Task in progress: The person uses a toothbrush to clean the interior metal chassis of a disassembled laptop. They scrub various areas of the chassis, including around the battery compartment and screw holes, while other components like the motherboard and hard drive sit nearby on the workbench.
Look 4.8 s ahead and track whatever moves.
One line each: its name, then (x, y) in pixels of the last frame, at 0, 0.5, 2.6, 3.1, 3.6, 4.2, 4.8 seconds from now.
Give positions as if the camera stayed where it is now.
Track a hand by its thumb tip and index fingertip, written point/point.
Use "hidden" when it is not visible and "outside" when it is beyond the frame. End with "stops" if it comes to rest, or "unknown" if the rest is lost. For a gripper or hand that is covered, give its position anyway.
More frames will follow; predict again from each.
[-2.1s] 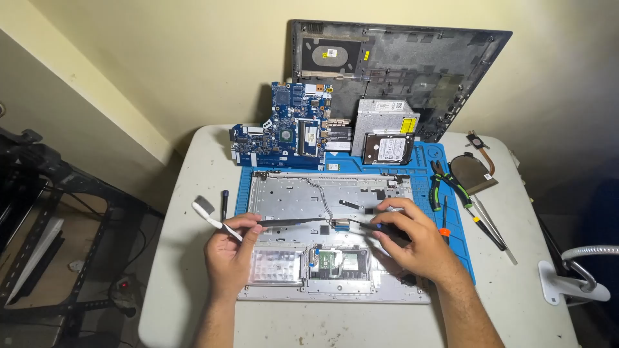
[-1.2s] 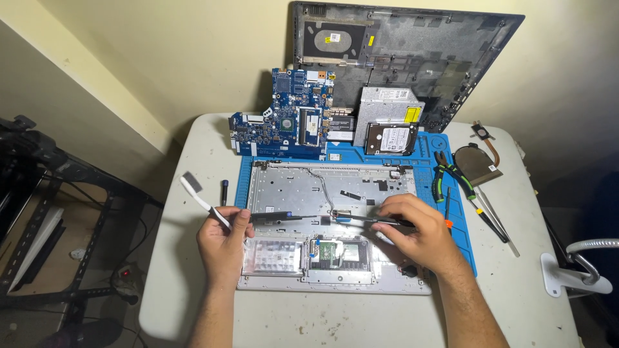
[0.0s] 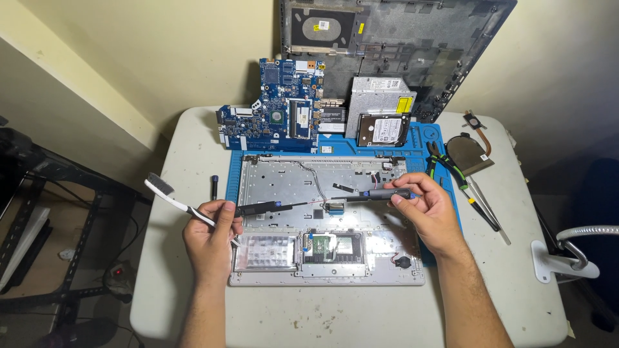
black and white toothbrush: (190, 210) (187, 208) hidden hidden hidden (265, 142) (268, 140)
black and blue precision screwdriver: (266, 207) (262, 206) (287, 209) stops
black and blue precision screwdriver: (375, 195) (375, 195) (384, 182) stops
left hand: (230, 202)/(231, 206) (224, 203)/(230, 206) (415, 256)/(431, 249) unknown
right hand: (394, 197)/(396, 183) (392, 199)/(398, 183) (397, 184)/(403, 169) (397, 184)/(403, 168) (396, 184)/(401, 170) (396, 184)/(401, 169) (400, 179)/(405, 167)

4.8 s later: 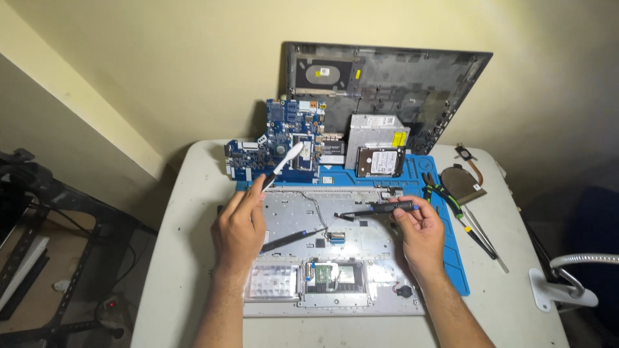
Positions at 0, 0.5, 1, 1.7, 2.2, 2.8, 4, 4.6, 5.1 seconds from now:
black and white toothbrush: (274, 174) (309, 200) (349, 219) (354, 222) (338, 216) (345, 218) (328, 208) (328, 213) (336, 217)
left hand: (258, 197)/(265, 179) (289, 213)/(301, 201) (317, 228)/(341, 221) (318, 228)/(345, 219) (305, 220)/(330, 215) (311, 223)/(335, 216) (307, 217)/(317, 203) (309, 222)/(318, 210) (317, 225)/(326, 216)
right hand: (397, 209)/(402, 198) (391, 212)/(398, 199) (384, 216)/(393, 202) (382, 221)/(391, 205) (387, 217)/(396, 203) (385, 221)/(394, 207) (388, 217)/(395, 207) (390, 216)/(397, 206) (385, 218)/(391, 206)

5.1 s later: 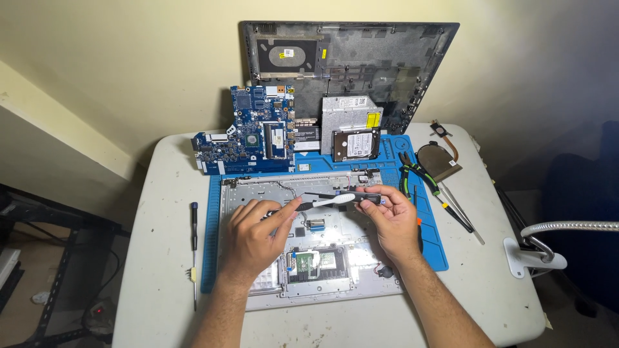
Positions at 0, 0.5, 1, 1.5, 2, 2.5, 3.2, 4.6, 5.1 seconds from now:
black and white toothbrush: (311, 204) (319, 210) (333, 214) (296, 196) (299, 196) (296, 193) (303, 197) (305, 199) (310, 199)
black and blue precision screwdriver: (348, 195) (341, 201) (337, 204) (353, 198) (352, 196) (356, 193) (357, 193) (353, 195) (349, 197)
left hand: (292, 214)/(301, 204) (297, 217)/(306, 206) (310, 220)/(321, 210) (278, 207)/(286, 196) (282, 208)/(283, 198) (278, 204)/(280, 196) (284, 207)/(286, 202) (285, 209)/(288, 204) (291, 210)/(293, 206)
right hand: (363, 201)/(368, 188) (357, 210)/(363, 194) (351, 213)/(358, 195) (365, 203)/(370, 189) (366, 202)/(372, 189) (373, 196)/(379, 185) (372, 196)/(378, 187) (370, 199)/(375, 188) (365, 204)/(371, 192)

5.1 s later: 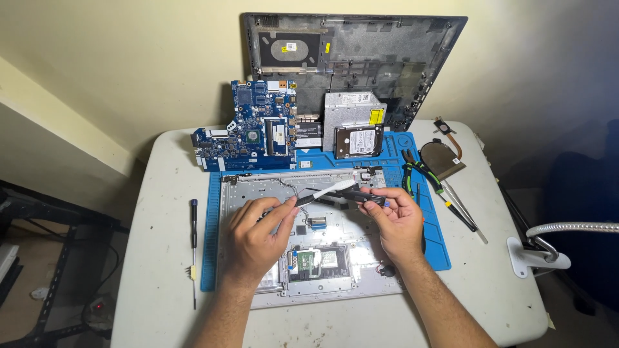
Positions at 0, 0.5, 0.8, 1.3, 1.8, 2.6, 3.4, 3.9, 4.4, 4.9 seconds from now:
black and white toothbrush: (312, 197) (311, 200) (325, 205) (325, 210) (318, 203) (320, 207) (323, 212) (321, 207) (289, 179) (286, 175)
left hand: (293, 209)/(295, 205) (291, 209)/(293, 204) (301, 213)/(306, 208) (303, 216)/(306, 209) (298, 212)/(301, 203) (297, 214)/(302, 207) (302, 218)/(306, 210) (298, 215)/(303, 208) (263, 202)/(269, 185) (261, 199)/(268, 182)
right hand: (368, 202)/(374, 191) (368, 200)/(375, 189) (362, 207)/(372, 195) (362, 207)/(373, 193) (363, 210)/(373, 195) (362, 209)/(372, 195) (363, 208)/(373, 193) (362, 213)/(371, 197) (359, 212)/(371, 200) (362, 207)/(372, 192)

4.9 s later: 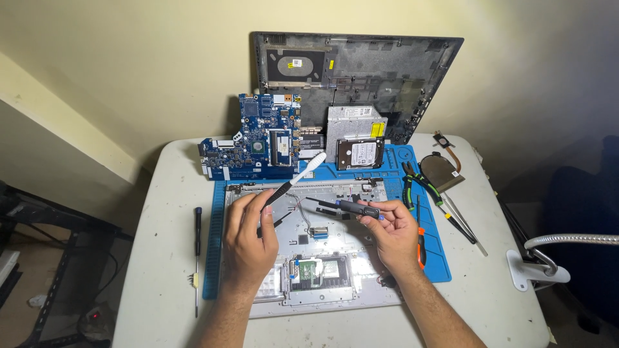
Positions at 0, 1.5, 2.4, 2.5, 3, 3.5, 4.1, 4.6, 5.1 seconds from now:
black and white toothbrush: (290, 184) (321, 214) (303, 206) (309, 210) (314, 213) (317, 213) (317, 214) (316, 211) (319, 218)
left hand: (266, 207)/(272, 190) (286, 221)/(307, 216) (274, 212)/(287, 205) (280, 215)/(294, 208) (284, 218)/(298, 214) (285, 218)/(299, 214) (286, 219)/(301, 214) (284, 216)/(298, 211) (286, 220)/(302, 217)

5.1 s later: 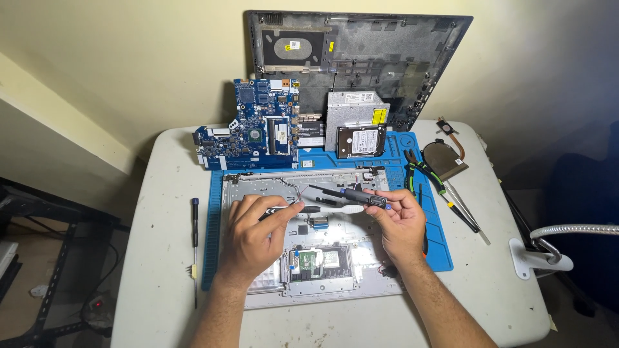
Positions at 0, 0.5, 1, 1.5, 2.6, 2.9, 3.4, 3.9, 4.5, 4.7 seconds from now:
black and white toothbrush: (319, 209) (316, 203) (313, 200) (319, 209) (317, 210) (307, 195) (332, 209) (323, 205) (306, 192) (295, 191)
left hand: (285, 211)/(302, 208) (280, 208)/(298, 203) (278, 207)/(295, 201) (286, 211)/(301, 206) (286, 213)/(298, 207) (277, 207)/(290, 199) (301, 215)/(314, 204) (290, 211)/(306, 201) (276, 203)/(287, 191) (281, 208)/(280, 196)
right hand: (368, 205)/(379, 192) (367, 207)/(377, 193) (367, 207)/(377, 193) (368, 206)/(378, 193) (368, 207)/(378, 193) (367, 208)/(377, 194) (357, 216)/(368, 202) (358, 216)/(370, 202) (362, 212)/(374, 198) (365, 209)/(375, 197)

